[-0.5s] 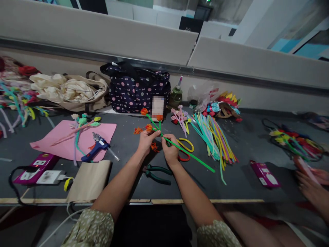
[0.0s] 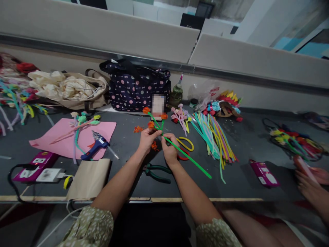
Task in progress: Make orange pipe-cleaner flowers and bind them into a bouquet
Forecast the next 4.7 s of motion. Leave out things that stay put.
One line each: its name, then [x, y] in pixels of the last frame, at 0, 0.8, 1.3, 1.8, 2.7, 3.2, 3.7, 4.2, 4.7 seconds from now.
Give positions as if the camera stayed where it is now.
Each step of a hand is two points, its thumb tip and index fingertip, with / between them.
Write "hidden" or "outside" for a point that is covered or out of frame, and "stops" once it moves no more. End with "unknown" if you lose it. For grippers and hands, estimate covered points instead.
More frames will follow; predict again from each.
bunch of orange pipe-cleaner flowers with green stems: [161, 131] [167, 138] [167, 137] [164, 135] [160, 132] stops
left hand: [162, 132]/[159, 132] [167, 139]/[164, 139] [169, 140]/[165, 142] [165, 136]/[162, 137] [160, 131]/[157, 132] stops
right hand: [164, 138]/[163, 138] [171, 132]/[171, 134] [169, 133]/[170, 133] [171, 132]/[169, 133] [163, 137]/[162, 138] [162, 136]/[162, 136] stops

